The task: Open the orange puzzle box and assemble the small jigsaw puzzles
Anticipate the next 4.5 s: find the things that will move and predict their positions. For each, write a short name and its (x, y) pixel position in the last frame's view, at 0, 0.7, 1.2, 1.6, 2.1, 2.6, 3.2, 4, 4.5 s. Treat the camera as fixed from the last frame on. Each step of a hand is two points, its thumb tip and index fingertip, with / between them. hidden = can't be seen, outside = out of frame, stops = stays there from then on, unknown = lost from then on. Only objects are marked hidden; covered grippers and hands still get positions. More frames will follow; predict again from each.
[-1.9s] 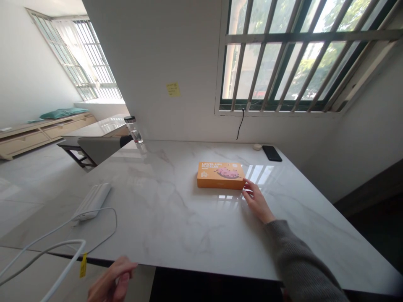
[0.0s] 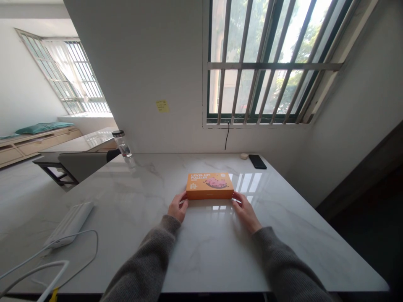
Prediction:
orange puzzle box: (210, 185) (210, 185) (209, 189) (211, 191) (211, 186) (211, 191) stops
left hand: (187, 201)/(187, 192) (187, 201)/(188, 195) (188, 198)/(185, 194) (186, 193)/(185, 189) (190, 194)/(192, 177) (191, 200)/(196, 186) (193, 207)/(196, 192) (195, 201)/(190, 183) (192, 195)/(191, 181)
right hand: (234, 200)/(232, 192) (234, 199)/(231, 193) (233, 194)/(235, 196) (236, 189)/(234, 188) (233, 180)/(230, 180) (216, 201)/(214, 184) (217, 204)/(212, 189) (213, 201)/(210, 184) (212, 196)/(211, 183)

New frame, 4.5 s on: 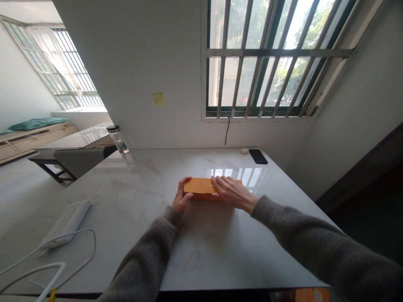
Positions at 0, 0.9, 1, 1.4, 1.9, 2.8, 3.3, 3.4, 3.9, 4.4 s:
orange puzzle box: (211, 190) (212, 204) (212, 208) (213, 208) (215, 201) (212, 209) (213, 204) (214, 202) (222, 189) (210, 173)
left hand: (192, 192)/(190, 178) (193, 208)/(189, 198) (194, 211)/(192, 204) (193, 209)/(193, 203) (193, 182)/(191, 188) (190, 190)/(191, 196) (189, 183)/(190, 187) (189, 181)/(191, 184) (207, 195)/(203, 181) (216, 208)/(198, 180)
right hand: (212, 193)/(211, 180) (223, 209)/(214, 201) (223, 217)/(215, 208) (226, 216)/(220, 212) (238, 174)/(239, 165) (233, 190)/(229, 185) (235, 185)/(237, 178) (234, 185)/(232, 185) (247, 177)/(243, 189) (219, 188)/(213, 185)

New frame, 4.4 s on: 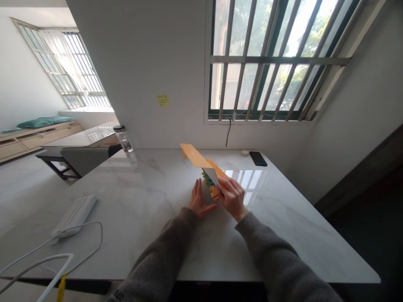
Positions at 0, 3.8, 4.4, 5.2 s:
orange puzzle box: (211, 172) (203, 180) (208, 187) (205, 185)
left hand: (216, 206)/(199, 179) (192, 186)/(195, 180) (200, 191)/(198, 183) (190, 186)/(202, 182)
right hand: (219, 186)/(214, 183) (225, 194)/(225, 170) (225, 185)/(226, 166) (219, 198)/(219, 178)

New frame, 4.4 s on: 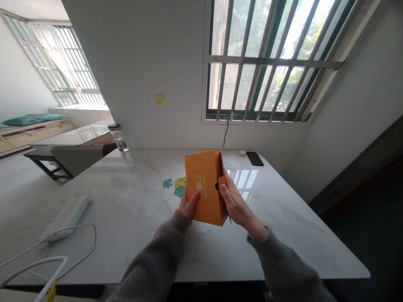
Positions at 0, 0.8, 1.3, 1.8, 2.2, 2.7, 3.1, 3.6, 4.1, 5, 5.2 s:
orange puzzle box: (205, 187) (202, 186) (211, 192) (202, 186) (239, 178) (255, 183) (264, 184) (277, 179) stops
left hand: (197, 191)/(195, 183) (187, 186)/(199, 182) (196, 193)/(194, 178) (193, 196)/(206, 184) (200, 193)/(202, 187) (204, 197)/(207, 194) (204, 197)/(207, 196) (203, 197)/(206, 195) (169, 188)/(172, 183) stops
right hand: (223, 185)/(224, 166) (216, 198)/(216, 178) (222, 201)/(213, 184) (208, 209)/(213, 179) (238, 194)/(241, 174) (249, 191)/(248, 181) (257, 193)/(253, 182) (271, 187)/(266, 178) (228, 185)/(223, 179) (229, 179)/(228, 182) (229, 182)/(227, 181)

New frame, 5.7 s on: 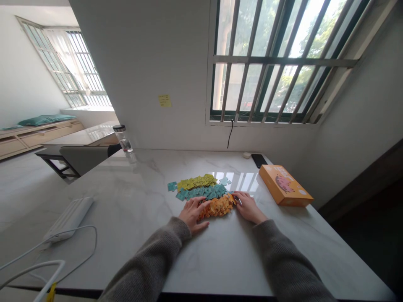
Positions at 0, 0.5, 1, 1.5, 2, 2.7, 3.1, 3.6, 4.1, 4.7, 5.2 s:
puzzle piece with blue picture: hidden (233, 199) (242, 215) (242, 215) (243, 213) hidden hidden hidden hidden hidden hidden
left hand: (206, 223)/(210, 201) (203, 218)/(208, 204) (203, 218)/(208, 204) (204, 218)/(208, 204) (189, 202)/(192, 196) (192, 214)/(191, 216) (200, 223)/(195, 218) (203, 219)/(202, 212) (205, 221)/(210, 216) (208, 220)/(204, 200) (203, 222)/(205, 201)
right hand: (238, 203)/(231, 196) (239, 200)/(236, 201) (235, 201)/(230, 194) (243, 194)/(241, 189) (244, 215)/(248, 214) (236, 204)/(235, 199) (235, 197)/(232, 193) (221, 203)/(223, 195) (211, 214)/(215, 195) (218, 217)/(210, 204) (218, 216)/(211, 206)

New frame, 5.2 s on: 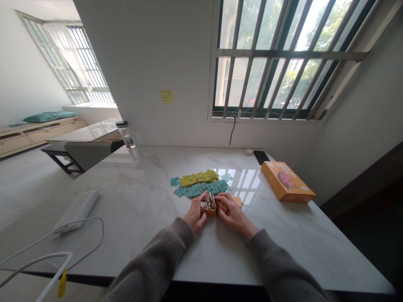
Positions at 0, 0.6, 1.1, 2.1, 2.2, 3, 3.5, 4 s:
pile of orange puzzle pieces: (211, 205) (210, 207) (210, 212) (205, 209) (203, 206) (192, 196) (193, 198) (202, 215)
small bunch of orange puzzle pieces: hidden hidden hidden (226, 206) (230, 203) (233, 208) (232, 219) (232, 219)
left hand: (205, 216)/(207, 195) (203, 212)/(207, 202) (202, 217)/(207, 207) (202, 217)/(208, 203) (201, 213)/(205, 199) (192, 198)/(190, 189) (193, 204)/(193, 190) (201, 224)/(204, 201)
right hand: (220, 210)/(213, 201) (222, 213)/(214, 204) (223, 219)/(210, 209) (225, 207)/(221, 194) (229, 201)/(226, 190) (228, 203)/(225, 192) (200, 236)/(196, 218) (206, 223)/(201, 218)

